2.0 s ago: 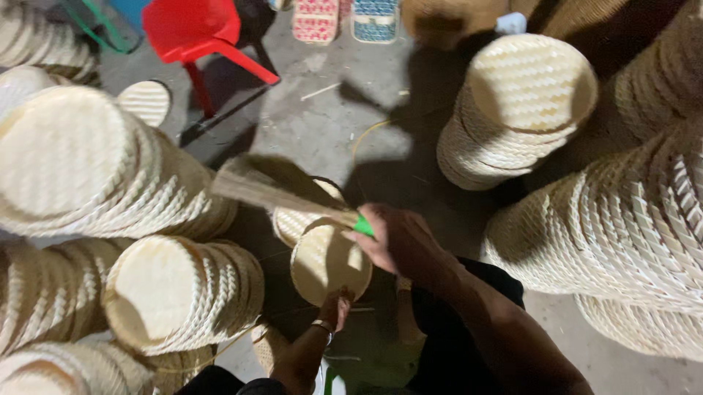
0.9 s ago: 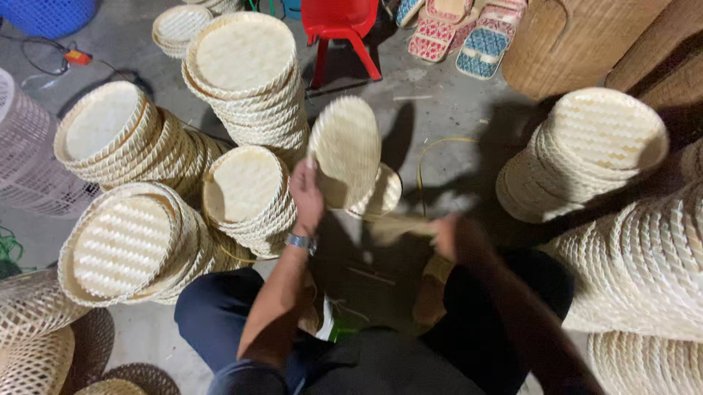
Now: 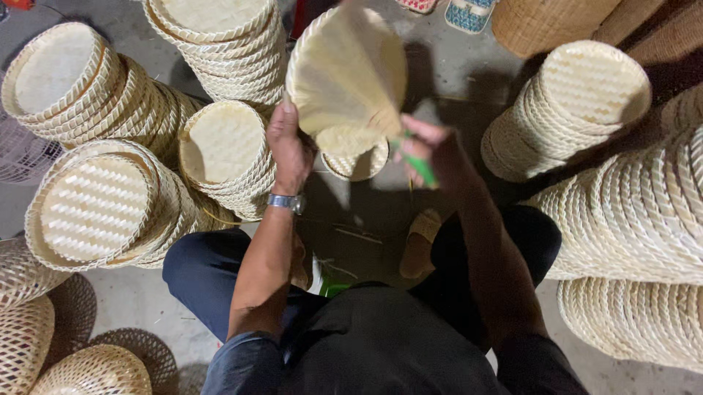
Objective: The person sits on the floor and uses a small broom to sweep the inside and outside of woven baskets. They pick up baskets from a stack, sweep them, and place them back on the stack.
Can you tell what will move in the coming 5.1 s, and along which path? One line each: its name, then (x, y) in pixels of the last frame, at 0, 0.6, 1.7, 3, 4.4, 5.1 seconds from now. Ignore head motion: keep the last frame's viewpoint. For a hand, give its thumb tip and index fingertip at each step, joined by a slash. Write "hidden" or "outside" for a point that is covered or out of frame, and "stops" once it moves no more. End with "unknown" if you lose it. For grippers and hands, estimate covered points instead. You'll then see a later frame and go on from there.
small straw broom with green handle: (368, 99) (331, 140) (423, 86) (445, 70) (529, 16) (524, 53)
round woven bamboo tray: (345, 79) (338, 90) (347, 112) (383, 137) (624, 87) (607, 87)
left hand: (288, 107)/(299, 98) (305, 115)/(312, 115) (299, 131)/(290, 113) (316, 155)/(324, 142) (561, 95)/(555, 100) (434, 158)/(419, 135)
right hand: (407, 145)/(410, 117) (400, 173)/(371, 162) (408, 152)/(405, 131) (437, 135)/(452, 135) (516, 120)/(534, 112) (521, 121)/(541, 101)

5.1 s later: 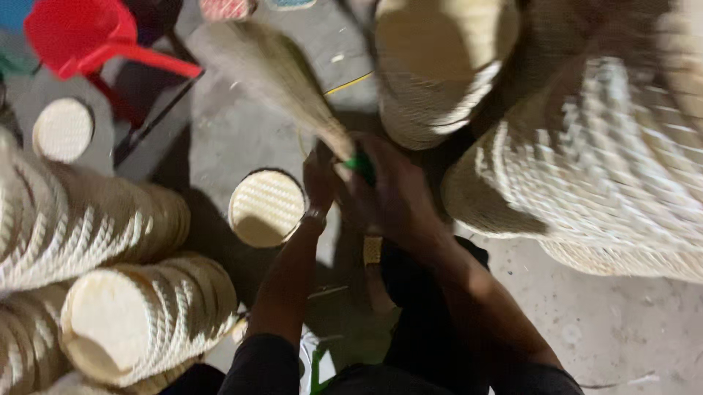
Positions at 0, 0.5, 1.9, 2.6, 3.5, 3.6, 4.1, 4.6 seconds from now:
small straw broom with green handle: (297, 99) (254, 95) (249, 276) (271, 161) (228, 306) (186, 295) (169, 263) (298, 201)
round woven bamboo tray: (267, 207) (267, 207) (232, 214) (258, 228) (209, 240) (223, 235) (176, 236) (212, 214)
left hand: (343, 164)/(317, 148) (305, 246)/(291, 231) (200, 256)/(194, 245) (207, 286)/(207, 272) (199, 265)/(200, 256) (200, 261)/(202, 250) (158, 271)/(154, 251) (230, 260)/(227, 243)
right hand: (344, 171)/(352, 136) (308, 166)/(317, 137) (278, 274)/(270, 250) (293, 218)/(310, 206) (269, 324)/(259, 289) (272, 324)/(257, 286) (267, 308)/(256, 280) (316, 249)/(321, 235)

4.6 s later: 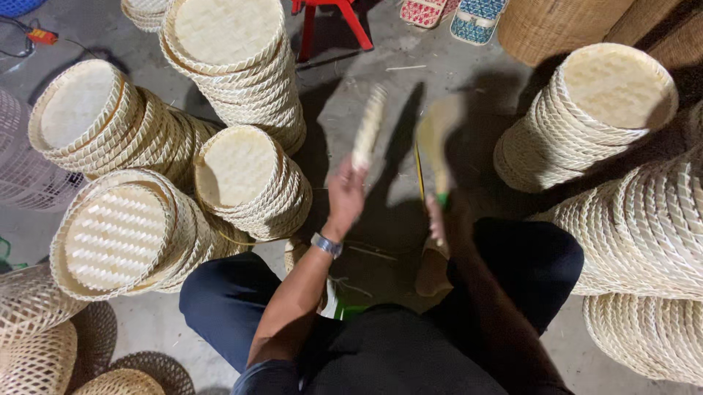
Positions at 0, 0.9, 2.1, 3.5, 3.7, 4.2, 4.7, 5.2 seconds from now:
small straw broom with green handle: (437, 154) (495, 81) (375, 179) (381, 171) (386, 170) (388, 176) (396, 172) (345, 154)
round woven bamboo tray: (369, 129) (426, 104) (645, 76) hidden hidden hidden hidden (625, 94)
round woven bamboo tray: (225, 26) (225, 26) (225, 26) (225, 26) (225, 26) (225, 26) (221, 49) (322, 81)
left hand: (365, 168)/(367, 156) (346, 146)/(348, 144) (566, 85)/(558, 85) (266, 181)/(244, 169) (259, 176)/(237, 165) (179, 73)/(170, 84) (168, 54)/(162, 54) (275, 102)/(269, 82)
right hand: (432, 196)/(432, 194) (483, 149)/(491, 153) (421, 227)/(427, 216) (416, 198)/(423, 186) (418, 197)/(425, 184) (422, 202)/(429, 189) (427, 196)/(431, 181) (371, 177)/(362, 149)

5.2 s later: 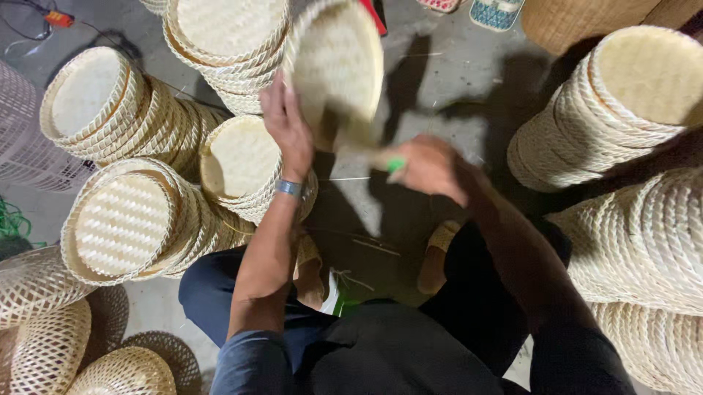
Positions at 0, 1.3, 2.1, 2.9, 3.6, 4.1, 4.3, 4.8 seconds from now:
small straw broom with green handle: (357, 145) (364, 150) (412, 147) hidden hidden (409, 198) (400, 207) (393, 210)
round woven bamboo tray: (334, 71) (347, 103) (357, 83) (676, 50) (672, 62) (662, 73) stops
round woven bamboo tray: (227, 20) (227, 20) (227, 20) (227, 20) (227, 20) (227, 20) (227, 20) (214, 30)
left hand: (287, 92)/(280, 71) (328, 145)/(332, 130) (353, 116)/(354, 102) (650, 106)/(660, 103) (632, 124)/(655, 110) (473, 50)/(486, 17) (305, 19)/outside (185, 61)/(157, 48)
right hand: (383, 169)/(374, 140) (388, 196)/(383, 167) (416, 184)/(429, 166) (409, 209)/(407, 187) (409, 210)/(405, 192) (447, 221)/(436, 209) (462, 212)/(443, 206) (446, 214)/(427, 198)

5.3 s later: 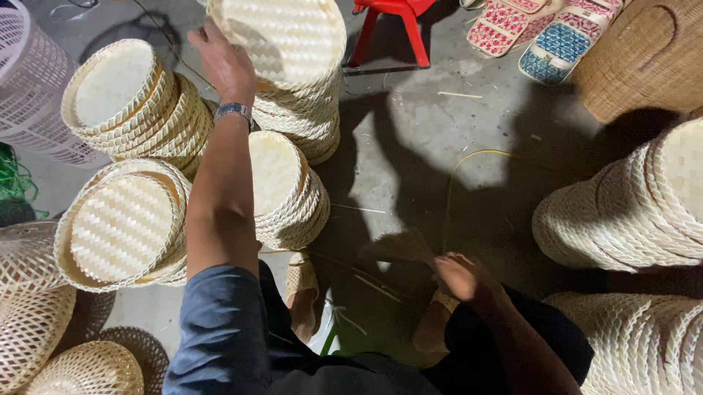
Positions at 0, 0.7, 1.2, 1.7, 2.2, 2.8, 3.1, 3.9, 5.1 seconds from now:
small straw broom with green handle: (406, 248) (401, 149) (452, 139) (436, 159) (441, 161) (507, 138) (509, 140) (459, 152) (448, 212)
round woven bamboo tray: (280, 35) (388, 112) (374, 129) (369, 144) (366, 135) (402, 166) (413, 188) (405, 161) (423, 123)
left hand: (232, 48)/(207, 19) (314, 104)/(324, 67) (316, 117)/(324, 87) (313, 142)/(324, 108) (310, 136)/(312, 109) (332, 148)/(329, 134) (423, 260)/(428, 218) (356, 175)/(363, 163) (407, 155)/(408, 137)
right hand: (443, 272)/(437, 260) (432, 206)/(437, 178) (441, 203)/(452, 177) (465, 205)/(470, 182) (441, 208)/(442, 186) (457, 194)/(467, 197) (459, 184)/(471, 189) (462, 221)/(472, 193) (453, 247)/(454, 228)

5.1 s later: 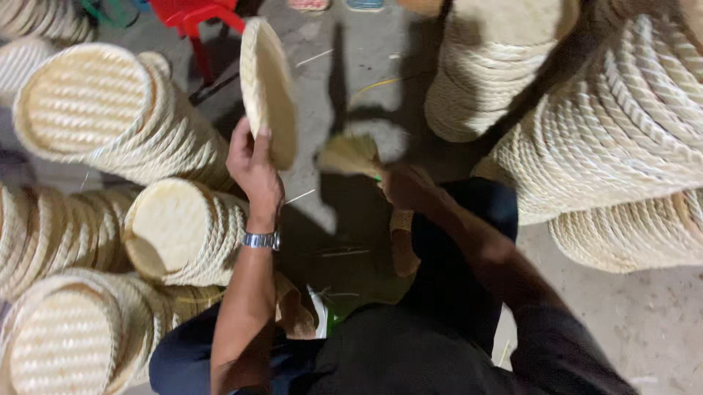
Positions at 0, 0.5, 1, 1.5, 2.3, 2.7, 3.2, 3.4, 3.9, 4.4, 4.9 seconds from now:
small straw broom with green handle: (354, 157) hidden hidden hidden (356, 190) (352, 206) (351, 208) (350, 179) (267, 142) (369, 48) (329, 89)
round woven bamboo tray: (269, 93) outside outside (529, 0) stops
round woven bamboo tray: (82, 101) (82, 101) (82, 101) (82, 101) (82, 101) (82, 101) (89, 101) (64, 106) (205, 101) (261, 126) (286, 159)
left hand: (266, 128)/(258, 112) (483, 14)/(507, 2) (513, 43)/(530, 44) (520, 25)/outside (368, 28)/outside (147, 120)/(108, 109) (68, 151)/(74, 158) (10, 142)/outside (165, 153)/(142, 140) (195, 186)/(191, 170) (331, 214)/(316, 186)
right hand: (376, 184)/(368, 167) (347, 207)/(335, 192) (336, 213)/(325, 200) (339, 216)/(328, 204) (390, 191)/(382, 185) (410, 189)/(390, 186) (392, 202)/(381, 189) (397, 195)/(386, 181) (311, 168)/(298, 155) (361, 116)/(374, 100) (322, 144)/(328, 137)

